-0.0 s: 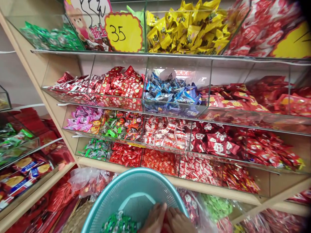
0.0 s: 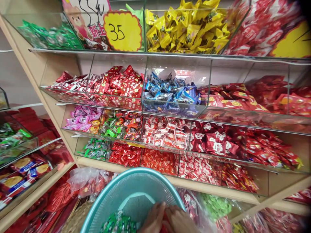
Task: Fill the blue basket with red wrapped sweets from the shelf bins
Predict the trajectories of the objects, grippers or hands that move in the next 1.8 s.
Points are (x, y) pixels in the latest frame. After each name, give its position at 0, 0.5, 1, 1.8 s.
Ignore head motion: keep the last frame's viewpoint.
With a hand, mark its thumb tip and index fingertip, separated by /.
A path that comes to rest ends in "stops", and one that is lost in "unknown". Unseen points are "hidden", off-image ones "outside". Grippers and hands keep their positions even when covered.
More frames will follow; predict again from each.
handful of red wrapped sweets: hidden hidden (167, 160) (165, 221)
right hand: (166, 220)/(164, 215) (163, 164)/(162, 155) (166, 162)/(164, 157) (173, 226)/(164, 204)

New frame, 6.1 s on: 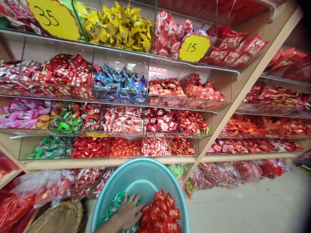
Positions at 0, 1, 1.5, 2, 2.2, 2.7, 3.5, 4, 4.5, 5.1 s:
handful of red and white wrapped sweets: hidden hidden hidden hidden hidden hidden hidden (166, 146) (166, 140) (160, 162)

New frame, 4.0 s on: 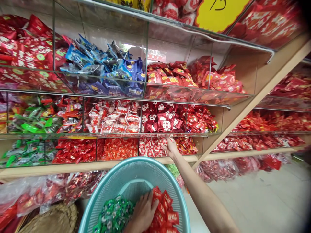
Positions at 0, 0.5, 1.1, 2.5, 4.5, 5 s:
handful of red and white wrapped sweets: (166, 146) (166, 139) (160, 169) (141, 188) (146, 191) (147, 191)
left hand: (156, 201)/(155, 192) (152, 200)/(153, 195) (151, 196)/(151, 190) (141, 192)/(138, 181) (145, 200)/(143, 185) (144, 197)/(142, 184)
right hand: (165, 135)/(166, 136) (162, 132)/(164, 132) (160, 162)/(160, 161) (142, 187)/(142, 175) unknown

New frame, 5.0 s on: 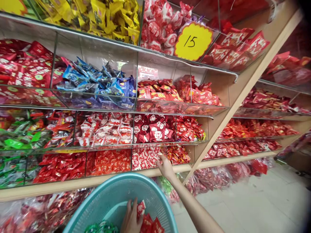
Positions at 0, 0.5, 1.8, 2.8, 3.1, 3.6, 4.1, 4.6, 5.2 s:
handful of red and white wrapped sweets: (141, 208) (138, 214) (138, 212) (137, 212) (138, 211) (138, 213) (138, 214) (138, 215) hidden
handful of red and white wrapped sweets: hidden hidden hidden (158, 154) (158, 152) (155, 156) (158, 157) (141, 197) (135, 207)
left hand: (138, 216)/(136, 200) (130, 216)/(130, 202) (133, 218)/(136, 203) (134, 218)/(136, 203) (134, 217)/(136, 204) (134, 218)/(137, 205) (132, 223)/(137, 205) (130, 218)/(136, 207) (129, 219)/(132, 204)
right hand: (158, 161)/(157, 159) (156, 162)/(157, 158) (160, 158)/(159, 155) (157, 153)/(156, 152) (157, 154)/(156, 153) (153, 160)/(153, 154) (156, 157)/(156, 153) (140, 200)/(138, 196) (143, 206)/(136, 195)

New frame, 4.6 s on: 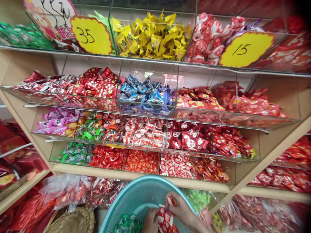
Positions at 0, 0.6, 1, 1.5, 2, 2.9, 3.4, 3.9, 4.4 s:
handful of red and white wrapped sweets: (171, 201) (162, 209) (162, 212) hidden hidden hidden hidden hidden hidden
handful of red and white wrapped sweets: hidden hidden hidden hidden hidden (180, 163) (184, 161) (181, 172) (177, 187)
right hand: (169, 204)/(167, 199) (171, 212)/(163, 198) (170, 215)/(161, 198) (171, 203)/(165, 194) (171, 168)/(176, 161) (177, 167)/(176, 161) (182, 159)/(182, 157) unknown

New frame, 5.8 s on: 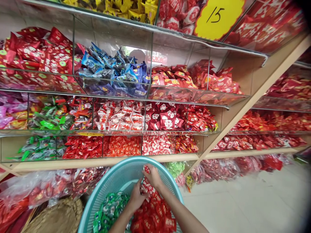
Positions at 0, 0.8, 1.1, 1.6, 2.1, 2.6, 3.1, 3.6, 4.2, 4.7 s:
handful of red and white wrapped sweets: (146, 171) (151, 182) (153, 180) hidden hidden hidden hidden hidden hidden hidden
handful of red and white wrapped sweets: hidden hidden hidden hidden hidden hidden hidden (158, 143) (162, 141) (163, 147)
right hand: (144, 170)/(143, 167) (153, 183)/(156, 179) (154, 178)/(156, 176) (152, 176)/(151, 174) (153, 176)/(150, 174) (161, 150)/(159, 147) (152, 148)/(160, 138) (152, 151)/(155, 141) (158, 140)/(159, 140) (159, 148)/(159, 146)

